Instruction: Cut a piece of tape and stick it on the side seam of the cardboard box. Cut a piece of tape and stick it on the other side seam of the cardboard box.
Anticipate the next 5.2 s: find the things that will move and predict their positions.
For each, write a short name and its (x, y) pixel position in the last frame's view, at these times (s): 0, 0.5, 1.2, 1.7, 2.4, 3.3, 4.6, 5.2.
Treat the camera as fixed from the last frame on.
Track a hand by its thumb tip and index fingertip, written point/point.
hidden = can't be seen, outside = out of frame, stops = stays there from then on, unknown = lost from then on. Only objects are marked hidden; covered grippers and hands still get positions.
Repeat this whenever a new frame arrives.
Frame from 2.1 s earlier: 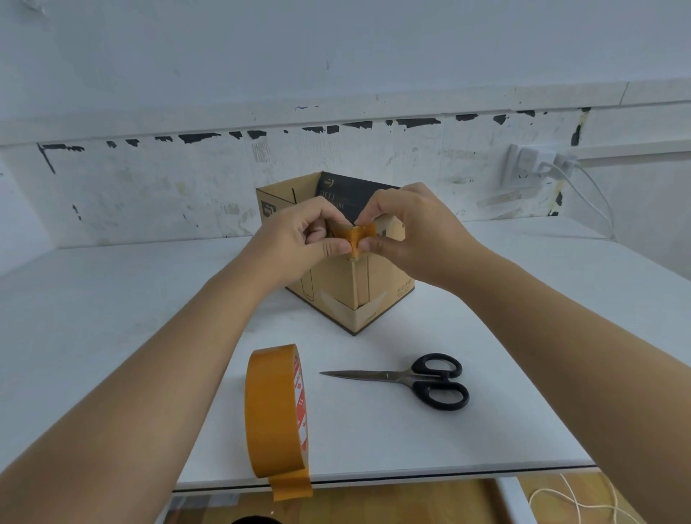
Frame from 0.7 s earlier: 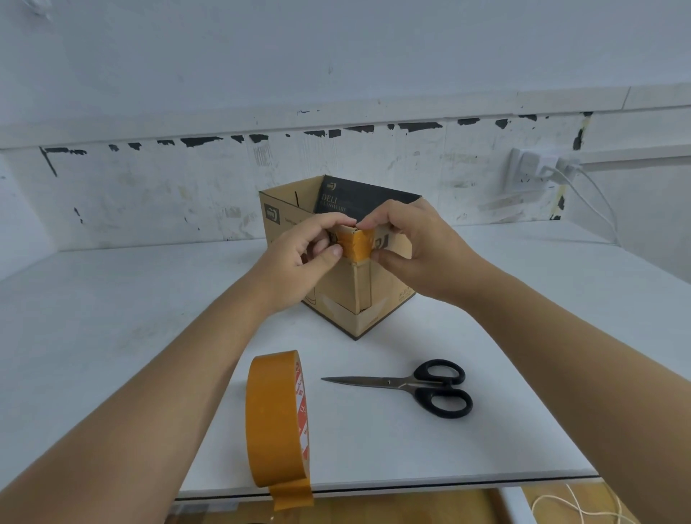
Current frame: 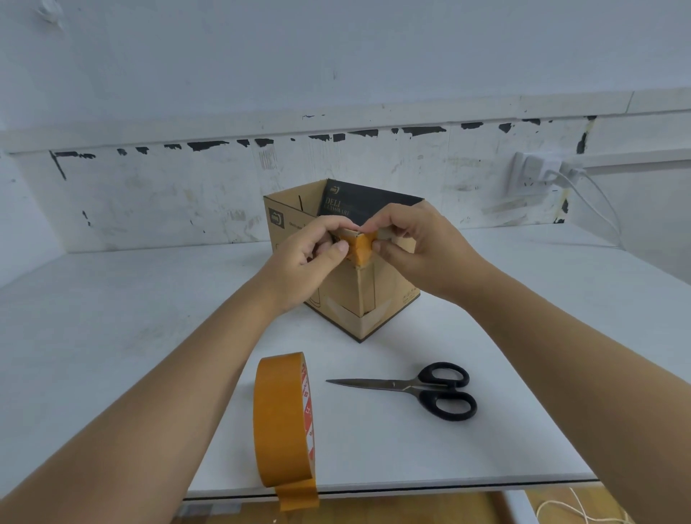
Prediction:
left hand: (344, 242)/(360, 225) (351, 236)/(358, 233) (349, 247)/(355, 228) (347, 253)/(354, 226) (341, 235)/(356, 228) (341, 238)/(362, 223) (205, 350)/(209, 329) (292, 498)/(315, 492)
right hand: (369, 243)/(360, 235) (359, 235)/(359, 235) (353, 255)/(359, 234) (358, 262)/(360, 233) (358, 235)/(356, 236) (377, 234)/(359, 231) (381, 260)/(362, 238) (273, 470)/(294, 484)

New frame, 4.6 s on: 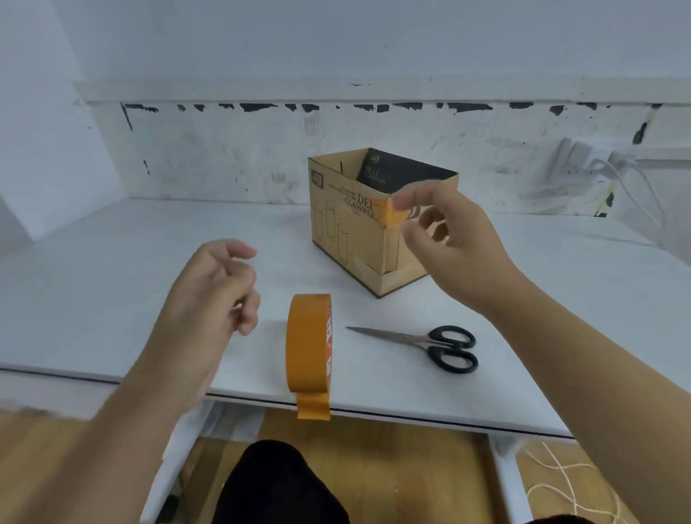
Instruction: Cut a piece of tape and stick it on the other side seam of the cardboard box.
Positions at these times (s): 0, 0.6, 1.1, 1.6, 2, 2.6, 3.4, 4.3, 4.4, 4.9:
black-handled scissors: (424, 342) (424, 342) (424, 342) (424, 342) (424, 342) (424, 342) (424, 342) (435, 350) (446, 366) (423, 481)
left hand: (253, 276)/(258, 259) (309, 407)/(327, 411) (310, 411)/(323, 421) (306, 434)/(318, 459) (293, 492)/outside (312, 467)/(324, 500) (320, 430)/(331, 448) (315, 450)/(309, 417) (315, 447)/(307, 422) (318, 450)/(314, 425)
right hand: (407, 223)/(392, 200) (297, 379)/(312, 394) (299, 369)/(317, 386) (310, 370)/(314, 383) (304, 375)/(317, 390) (301, 390)/(302, 391) (305, 407)/(307, 393) (454, 358)/(454, 359) (466, 378)/(462, 379) (460, 515)/(456, 483)

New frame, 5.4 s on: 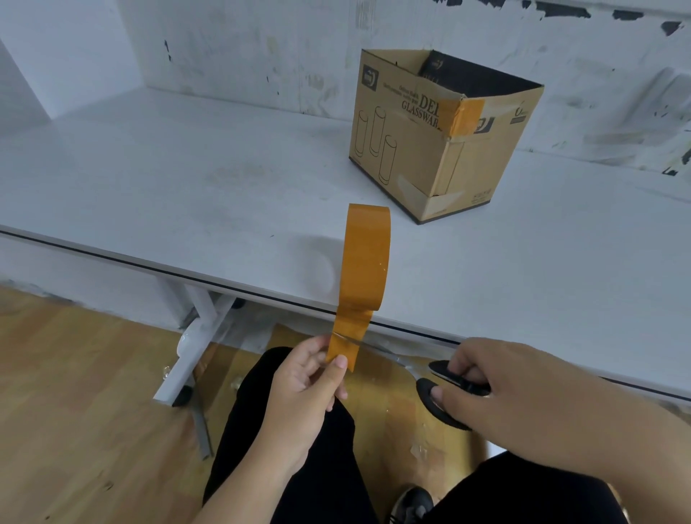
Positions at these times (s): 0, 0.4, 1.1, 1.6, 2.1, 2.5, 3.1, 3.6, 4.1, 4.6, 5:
black-handled scissors: (413, 368) (448, 387) (460, 273) (448, 287) stops
short piece of orange tape: hidden (338, 367) (415, 218) (474, 215) (465, 150) (452, 146) stops
left hand: (346, 361)/(343, 340) (336, 374)/(338, 351) (402, 211)/(409, 196) (494, 203)/(511, 173) (453, 138)/(457, 136) (441, 139)/(448, 120) (437, 142)/(454, 71) (436, 141)/(449, 81) (438, 142)/(449, 84) (438, 139)/(452, 93) (439, 123)/(447, 92)
right hand: (434, 386)/(450, 382) (459, 392)/(470, 381) (481, 283)/(475, 262) (483, 205)/(481, 212) (478, 144)/(473, 155) (464, 139)/(460, 142) (462, 148)/(463, 147) (466, 144)/(471, 144) (467, 142)/(473, 144) (460, 138)/(480, 127) (450, 135)/(475, 129)

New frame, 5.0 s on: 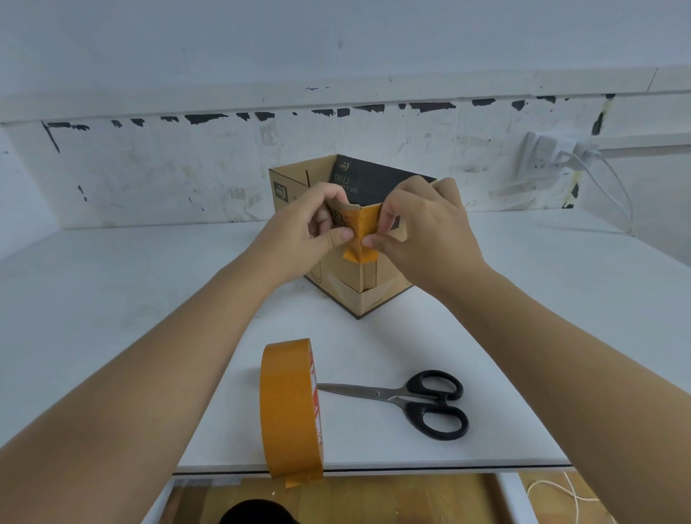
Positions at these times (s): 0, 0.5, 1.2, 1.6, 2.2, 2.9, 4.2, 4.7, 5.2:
left hand: (348, 228)/(347, 202) (351, 261)/(350, 194) (358, 241)/(350, 202) (354, 235)/(348, 203) (354, 234)/(351, 201) (351, 211)/(352, 203) (358, 251)/(350, 195) (358, 257)/(343, 175) (349, 278)/(302, 220)
right hand: (361, 239)/(382, 229) (373, 266)/(387, 225) (362, 245)/(385, 228) (360, 238)/(385, 231) (362, 239)/(381, 230) (358, 210)/(366, 203) (360, 249)/(370, 201) (361, 267)/(371, 197) (373, 279)/(418, 180)

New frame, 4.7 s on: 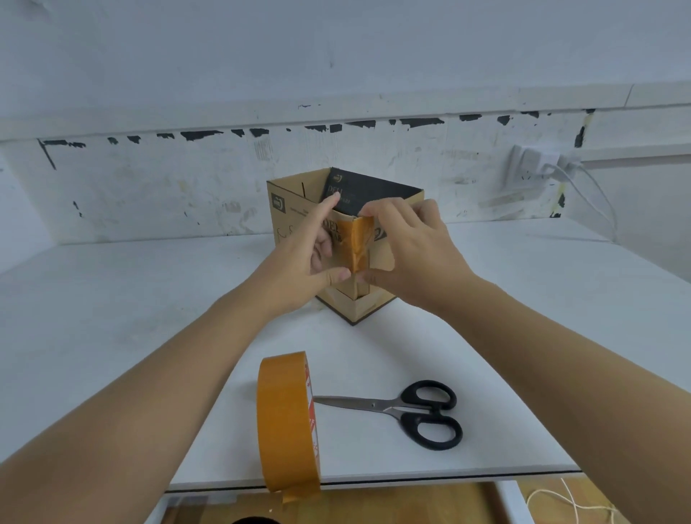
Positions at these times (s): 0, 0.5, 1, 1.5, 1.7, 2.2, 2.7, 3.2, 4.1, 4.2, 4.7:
left hand: (351, 268)/(336, 190) (344, 289)/(297, 233) (350, 287)/(308, 237) (349, 287)/(307, 239) (346, 286)/(304, 240) (350, 286)/(314, 242) (349, 290)/(317, 244) (349, 291)/(316, 243) (362, 292)/(334, 313) (359, 291)/(335, 315) (351, 290)/(332, 311)
right hand: (355, 279)/(363, 211) (367, 290)/(409, 194) (362, 292)/(384, 194) (355, 289)/(383, 194) (356, 289)/(389, 191) (361, 296)/(420, 219) (355, 291)/(424, 222) (354, 293)/(429, 224) (356, 290)/(427, 225) stops

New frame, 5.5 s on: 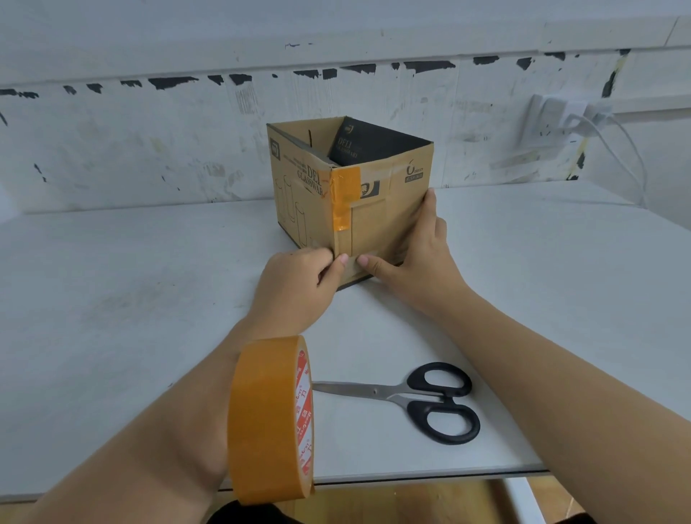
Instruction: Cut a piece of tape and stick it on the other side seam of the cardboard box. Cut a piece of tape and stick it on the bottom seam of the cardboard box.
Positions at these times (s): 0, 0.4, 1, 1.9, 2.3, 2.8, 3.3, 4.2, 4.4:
orange tape roll: (271, 419) (271, 419) (271, 419) (284, 406) (286, 399) (276, 399) (280, 389) (294, 378) (276, 366)
left hand: (344, 256)/(319, 284) (347, 259)/(323, 285) (348, 266)/(322, 294) (282, 496)/(299, 478) (282, 490)/(309, 489) (289, 494)/outside outside outside outside
right hand: (357, 258)/(431, 188) (358, 259)/(426, 185) (358, 264)/(429, 190) (238, 510)/(267, 496) (254, 482)/(280, 495) (261, 482)/(296, 494) (258, 471)/(279, 479) (282, 445)/(284, 435) (265, 443)/(266, 429)

